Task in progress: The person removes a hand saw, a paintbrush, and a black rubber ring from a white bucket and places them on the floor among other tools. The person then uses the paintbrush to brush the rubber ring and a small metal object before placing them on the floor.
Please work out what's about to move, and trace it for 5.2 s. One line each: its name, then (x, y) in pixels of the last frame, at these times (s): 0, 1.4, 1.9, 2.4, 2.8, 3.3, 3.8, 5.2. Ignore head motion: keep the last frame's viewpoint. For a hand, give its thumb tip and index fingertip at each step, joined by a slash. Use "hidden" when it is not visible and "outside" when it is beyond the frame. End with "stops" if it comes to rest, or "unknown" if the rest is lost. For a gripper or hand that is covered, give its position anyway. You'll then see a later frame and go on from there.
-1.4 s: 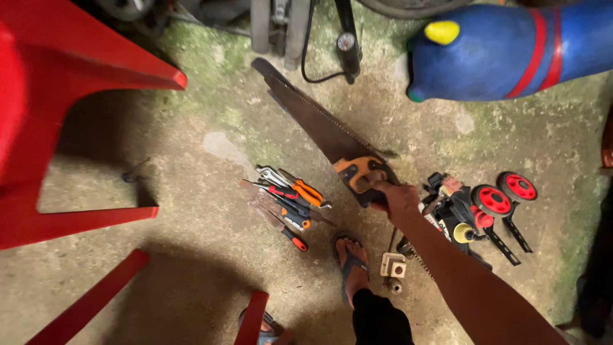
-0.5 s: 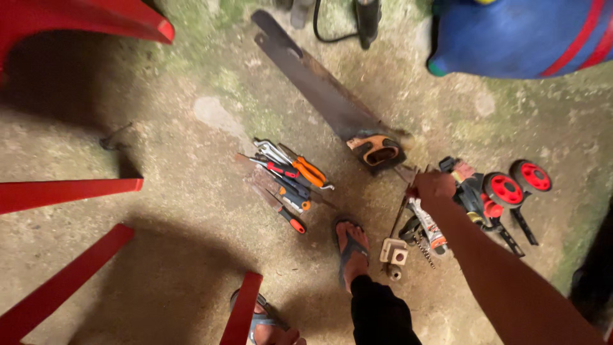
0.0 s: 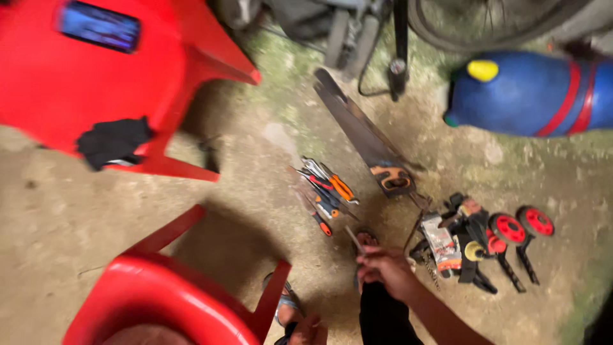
white plastic bucket: (144, 336) outside outside outside stops
thin metal file: (356, 243) outside outside outside hidden hidden hidden hidden
left hand: (327, 310)/(322, 297) outside outside outside outside outside outside outside
right hand: (367, 260)/(363, 249) outside outside outside outside outside outside outside

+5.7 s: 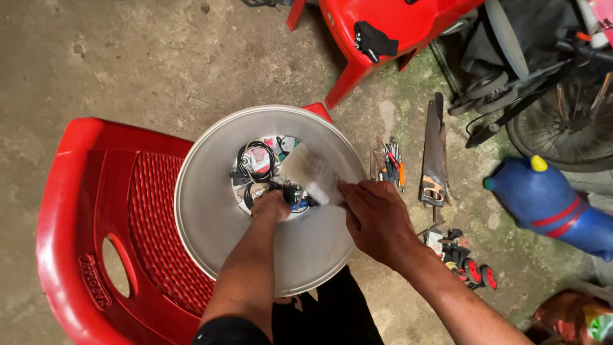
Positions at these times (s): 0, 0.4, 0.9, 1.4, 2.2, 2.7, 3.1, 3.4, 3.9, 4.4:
wide paintbrush with orange handle: (324, 184) (329, 179) (326, 182) (321, 184) (380, 203) (379, 203) (368, 212) (359, 213) (351, 211) (348, 213)
black coiled cable ring: (259, 195) (259, 195) (264, 193) (267, 205) (310, 261) (351, 303) (345, 316) (347, 319) (338, 319) (321, 327)
left hand: (283, 209)/(281, 199) (288, 210)/(286, 184) (269, 190)/(262, 188) (260, 197)/(264, 192) (287, 250)/(289, 217) (312, 238)/(320, 227) (327, 242)/(313, 214) (315, 232)/(311, 225) (303, 218)/(313, 243) (298, 219)/(300, 230)
right hand: (349, 208)/(343, 181) (349, 205)/(342, 179) (346, 206)/(340, 180) (343, 213)/(338, 188) (377, 242)/(365, 235) (365, 248)/(371, 256) (359, 258)/(371, 265) (354, 263)/(363, 257) (349, 262)/(362, 250) (349, 265)/(360, 248)

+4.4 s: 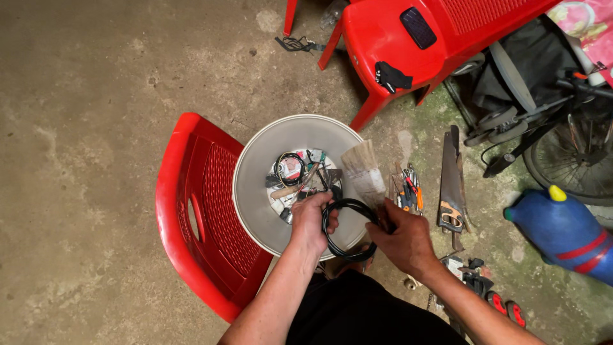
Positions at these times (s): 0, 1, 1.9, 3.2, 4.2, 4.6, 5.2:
wide paintbrush with orange handle: (369, 187) (425, 180) (399, 174) (412, 185) (419, 194) (427, 199) (449, 240)
black coiled cable ring: (351, 230) (389, 211) (368, 207) (379, 219) (385, 232) (390, 232) (408, 229)
left hand: (328, 191)/(330, 200) (349, 206)/(354, 206) (319, 192)/(320, 200) (362, 196)/(370, 194) (367, 206)/(374, 210) (370, 209)/(375, 205) (390, 213)/(394, 206)
right hand: (369, 225)/(379, 213) (409, 208)/(415, 216) (387, 205)/(394, 207) (401, 217)/(411, 226) (408, 225)/(417, 234) (420, 222)/(422, 234) (443, 260)/(440, 266)

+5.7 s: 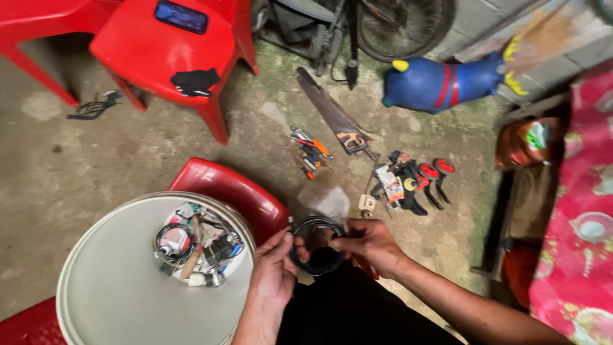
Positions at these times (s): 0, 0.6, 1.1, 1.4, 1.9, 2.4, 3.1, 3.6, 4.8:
wide paintbrush with orange handle: (333, 208) (363, 198) (378, 213) (397, 216) (391, 226) (372, 239) (346, 249) (357, 227) (267, 259)
black coiled cable ring: (319, 245) (343, 224) (376, 236) (391, 237) (381, 240) (343, 219) (321, 195) (318, 202) (318, 202)
white plastic bucket: (158, 273) (158, 273) (158, 273) (158, 273) (158, 273) (158, 273) (158, 273) (158, 273) (145, 308)
left hand: (289, 236)/(294, 226) (330, 242)/(331, 232) (360, 255)/(356, 248) (369, 248)/(370, 248) (359, 255)/(356, 249) (330, 234)/(326, 227) (313, 207)/(305, 203) (302, 259)/(303, 262) (244, 318)/(233, 330)
right hand: (338, 241)/(341, 243) (358, 222)/(362, 230) (379, 237)/(376, 239) (393, 239)/(391, 242) (394, 244)/(391, 249) (372, 251)/(372, 255) (345, 261)/(344, 264) (358, 239)/(355, 242) (282, 284)/(287, 286)

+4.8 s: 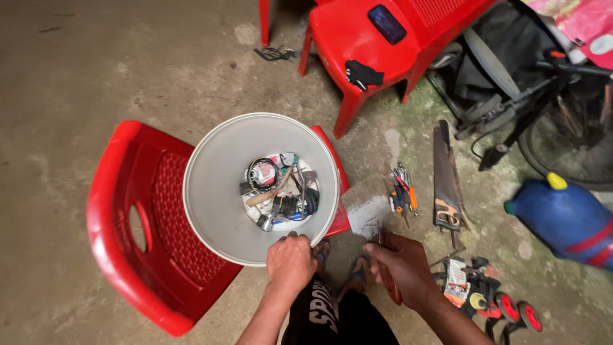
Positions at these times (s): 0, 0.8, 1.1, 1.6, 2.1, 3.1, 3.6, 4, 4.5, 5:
wide paintbrush with orange handle: (371, 218) (361, 182) (361, 174) (370, 170) (367, 167) (382, 219) (403, 236) (386, 201) (351, 190) (384, 190)
black coiled cable ring: (263, 173) (263, 173) (263, 173) (278, 170) (282, 180) (278, 188) (285, 183) (297, 186) (317, 193) (332, 178)
white plastic bucket: (262, 189) (270, 190) (270, 178) (270, 166) (267, 165) (273, 177) stops
left hand: (317, 251)/(303, 253) (329, 245)/(315, 230) (283, 185)/(280, 188) (279, 172)/(267, 167) (281, 174)/(278, 176) (273, 204)/(256, 165) (280, 185)/(275, 160) (286, 197)/(293, 162) (307, 204)/(325, 161) (323, 196)/(334, 153)
right hand: (371, 246)/(370, 253) (347, 202)/(349, 209) (347, 194)/(353, 205) (356, 191)/(359, 199) (355, 189)/(357, 198) (378, 238)/(380, 236) (398, 254)/(396, 255) (390, 245)/(382, 236) (367, 231)/(360, 214) (394, 238)/(388, 230)

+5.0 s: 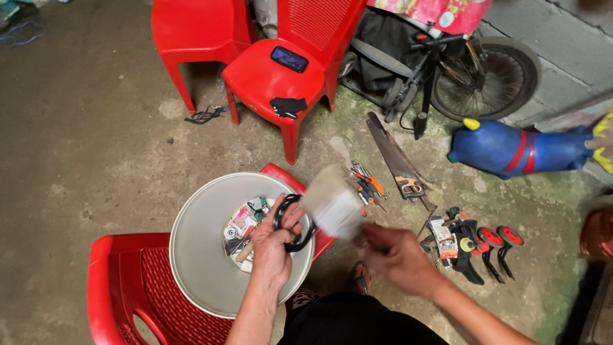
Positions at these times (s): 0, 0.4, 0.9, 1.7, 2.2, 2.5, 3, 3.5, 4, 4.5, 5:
wide paintbrush with orange handle: (340, 215) (363, 196) (346, 206) (359, 230) (365, 226) (356, 214) (343, 221) (329, 229) (313, 229) (351, 190) (345, 194)
black coiled cable ring: (294, 222) (303, 220) (303, 219) (292, 212) (296, 208) (285, 204) (290, 205) (288, 208) (291, 204) (324, 208) (331, 237)
left hand: (292, 240)/(287, 199) (299, 239)/(293, 194) (297, 235)/(295, 192) (283, 229)/(286, 189) (286, 223)/(288, 184) (269, 200)/(273, 184) (274, 203)/(278, 187) (273, 206)/(277, 188) (267, 204)/(290, 195) (326, 241)/(339, 219) (295, 222)/(311, 207)
right hand: (365, 252)/(358, 247) (374, 236)/(365, 229) (366, 247)/(360, 227) (377, 250)/(368, 235) (377, 249)/(373, 231) (385, 255)/(378, 231) (368, 254)/(361, 230) (362, 260)/(353, 242) (339, 256)/(336, 261) (364, 208)/(354, 216) (352, 223)/(347, 223)

